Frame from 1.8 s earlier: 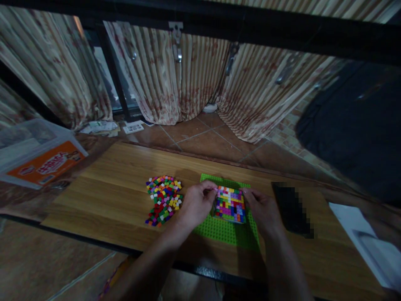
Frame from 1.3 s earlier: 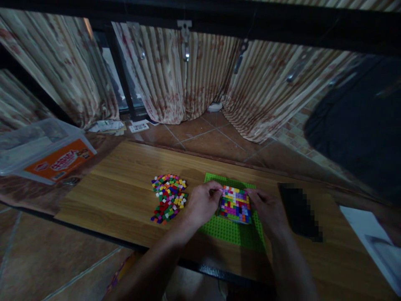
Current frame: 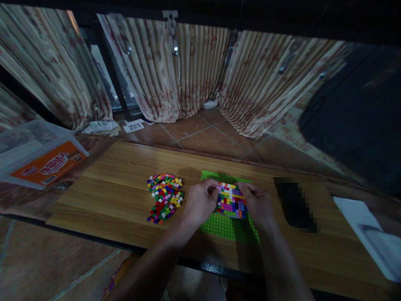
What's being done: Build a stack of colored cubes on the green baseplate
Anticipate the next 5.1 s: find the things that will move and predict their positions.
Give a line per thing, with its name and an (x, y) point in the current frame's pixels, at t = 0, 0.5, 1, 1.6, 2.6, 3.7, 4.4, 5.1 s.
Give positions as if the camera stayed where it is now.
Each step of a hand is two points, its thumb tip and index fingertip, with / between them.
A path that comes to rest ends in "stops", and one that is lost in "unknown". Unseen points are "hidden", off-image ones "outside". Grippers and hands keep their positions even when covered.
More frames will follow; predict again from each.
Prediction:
left hand: (217, 190)/(221, 187) (219, 187)/(221, 183) (220, 187)/(221, 182) (217, 188)/(221, 182) (221, 181)/(225, 184) (223, 183)/(228, 186) (228, 182)/(232, 187) (229, 181)/(232, 187)
right hand: (238, 184)/(235, 185) (236, 184)/(233, 183) (233, 191)/(221, 186) (233, 191)/(220, 187) (243, 180)/(238, 181) (239, 182)/(234, 184) stops

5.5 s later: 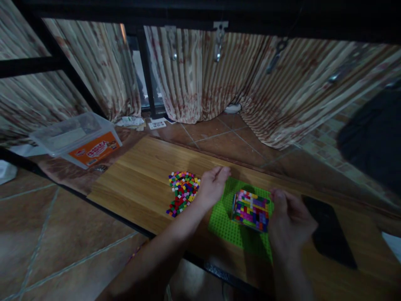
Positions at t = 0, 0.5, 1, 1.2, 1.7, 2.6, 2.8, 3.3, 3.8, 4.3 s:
small pink cube: hidden hidden hidden hidden (211, 198) (241, 193) (241, 192) (247, 192) stops
left hand: (228, 168)/(232, 175) (194, 151)/(197, 153) (193, 152)/(194, 154) (195, 155)/(196, 155) (204, 159)/(204, 159) (235, 191)/(241, 187) (237, 192)/(243, 188) (243, 191)/(244, 189) (244, 191)/(247, 190) (244, 192)/(247, 191)
right hand: (279, 193)/(272, 192) (207, 207)/(199, 206) (191, 211)/(185, 213) (192, 210)/(186, 209) (216, 200)/(209, 196) (247, 195)/(241, 192) (246, 193)/(243, 192) (251, 195)/(246, 190) stops

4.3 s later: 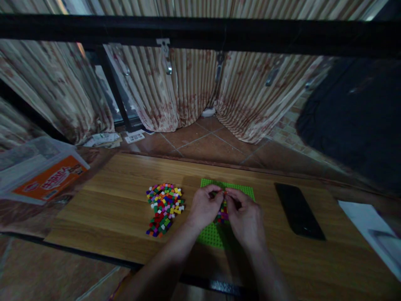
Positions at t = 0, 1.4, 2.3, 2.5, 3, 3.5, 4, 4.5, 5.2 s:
small white cube: hidden hidden (182, 209) (179, 209) (226, 193) (223, 194) (226, 194) hidden hidden
left hand: (222, 193)/(226, 192) (195, 173)/(201, 181) (176, 170)/(179, 170) (183, 172)/(187, 172) (209, 188)/(213, 187) (219, 193)/(222, 190) (223, 193)/(225, 190) (226, 194)/(229, 193) (227, 189)/(229, 195)
right hand: (228, 196)/(223, 191) (204, 205)/(199, 201) (184, 210)/(182, 212) (185, 209)/(181, 212) (225, 196)/(227, 189) (229, 195)/(226, 195) (227, 196)/(225, 192) (227, 196)/(226, 189) (234, 190)/(230, 188)

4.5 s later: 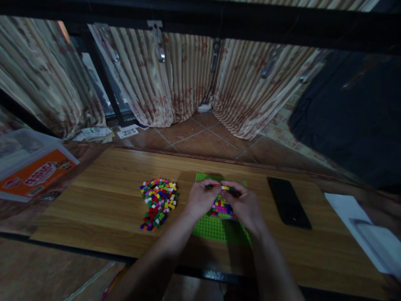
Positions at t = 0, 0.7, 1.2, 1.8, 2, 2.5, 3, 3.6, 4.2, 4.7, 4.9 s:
small yellow cube: hidden hidden hidden hidden hidden hidden hidden hidden hidden (205, 191) (225, 187)
left hand: (220, 188)/(223, 187) (221, 183)/(223, 189) (221, 186)/(224, 188) (218, 185)/(221, 191) (219, 185)/(222, 190) (206, 175)/(210, 182) (173, 163)/(179, 167) (179, 166)/(186, 167) (189, 170)/(193, 171) (193, 172)/(198, 173) (200, 176)/(204, 177)
right hand: (221, 190)/(221, 183) (228, 184)/(224, 183) (227, 184)/(224, 183) (226, 186)/(225, 183) (226, 186)/(224, 183) (229, 187)/(227, 183) (179, 211)/(172, 209) (176, 210)/(172, 210) (179, 210)/(173, 209) (207, 194)/(202, 188) (227, 189)/(224, 187)

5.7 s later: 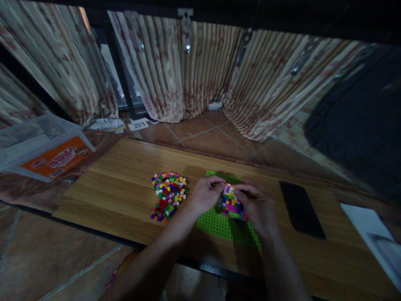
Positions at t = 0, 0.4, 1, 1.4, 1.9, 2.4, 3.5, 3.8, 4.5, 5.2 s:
left hand: (224, 184)/(228, 185) (224, 186)/(228, 186) (225, 186)/(228, 186) (224, 186)/(228, 186) (223, 187)/(229, 187) (223, 187)/(230, 186) (180, 173)/(187, 172) (181, 179)/(186, 180) (185, 176)/(188, 178) (229, 183)/(230, 181)
right hand: (235, 190)/(234, 187) (232, 189)/(236, 183) (237, 184)/(236, 183) (233, 184)/(231, 186) (232, 185)/(232, 187) (229, 185)/(231, 187) (240, 182)/(235, 188) (240, 183)/(236, 187) (241, 183)/(238, 186) (232, 188)/(230, 182)

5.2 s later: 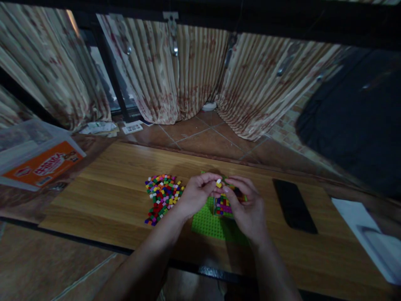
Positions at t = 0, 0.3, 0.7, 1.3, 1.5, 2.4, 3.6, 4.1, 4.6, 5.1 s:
small white cube: (219, 181) (221, 181) (224, 182) (226, 186) (226, 186) hidden hidden hidden hidden hidden
small yellow cube: (219, 186) (222, 186) hidden hidden hidden (214, 187) (214, 185) (219, 182) (228, 185) (234, 189)
left hand: (223, 184)/(223, 181) (224, 185)/(225, 184) (222, 185)/(228, 182) (226, 190)/(230, 185) (227, 191)/(230, 187) (210, 187)/(217, 184) (211, 186)/(218, 181) (217, 183)/(222, 180) (221, 187)/(225, 183) (217, 188)/(220, 182)
right hand: (226, 189)/(224, 182) (225, 188)/(223, 184) (227, 187)/(225, 184) (229, 187)/(225, 186) (230, 189)/(226, 187) (234, 191)/(232, 191) (231, 189)/(233, 183) (232, 186)/(229, 183) (234, 188)/(231, 186) (237, 193)/(238, 191)

